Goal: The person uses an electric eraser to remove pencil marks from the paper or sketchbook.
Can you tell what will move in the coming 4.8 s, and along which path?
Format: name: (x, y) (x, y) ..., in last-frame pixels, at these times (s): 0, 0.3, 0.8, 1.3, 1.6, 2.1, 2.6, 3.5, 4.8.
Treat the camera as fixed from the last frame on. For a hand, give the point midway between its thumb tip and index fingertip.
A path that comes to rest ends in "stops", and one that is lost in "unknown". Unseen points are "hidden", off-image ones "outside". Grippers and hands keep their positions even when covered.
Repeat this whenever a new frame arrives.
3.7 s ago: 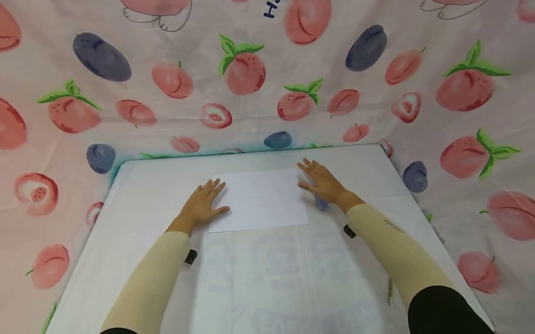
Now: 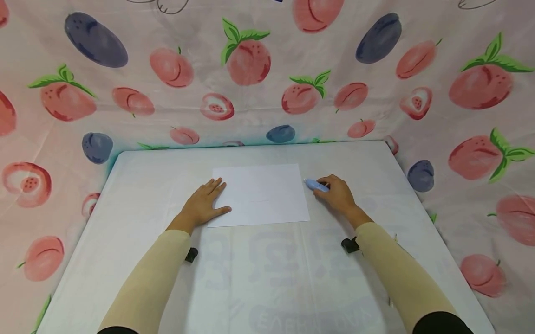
light blue electric eraser: (318, 186) (314, 190) (312, 193) (309, 193) (308, 193) (306, 194) (303, 195) (294, 195) (286, 196)
right hand: (316, 187) (313, 191) (311, 194) (307, 193) (305, 194) (303, 195) (302, 195) (293, 196) (286, 199)

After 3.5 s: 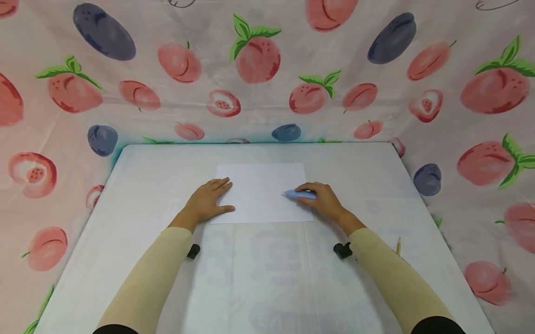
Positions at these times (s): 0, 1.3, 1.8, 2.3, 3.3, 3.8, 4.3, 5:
light blue electric eraser: (300, 195) (292, 196) (290, 198) stops
right hand: (298, 195) (290, 199) stops

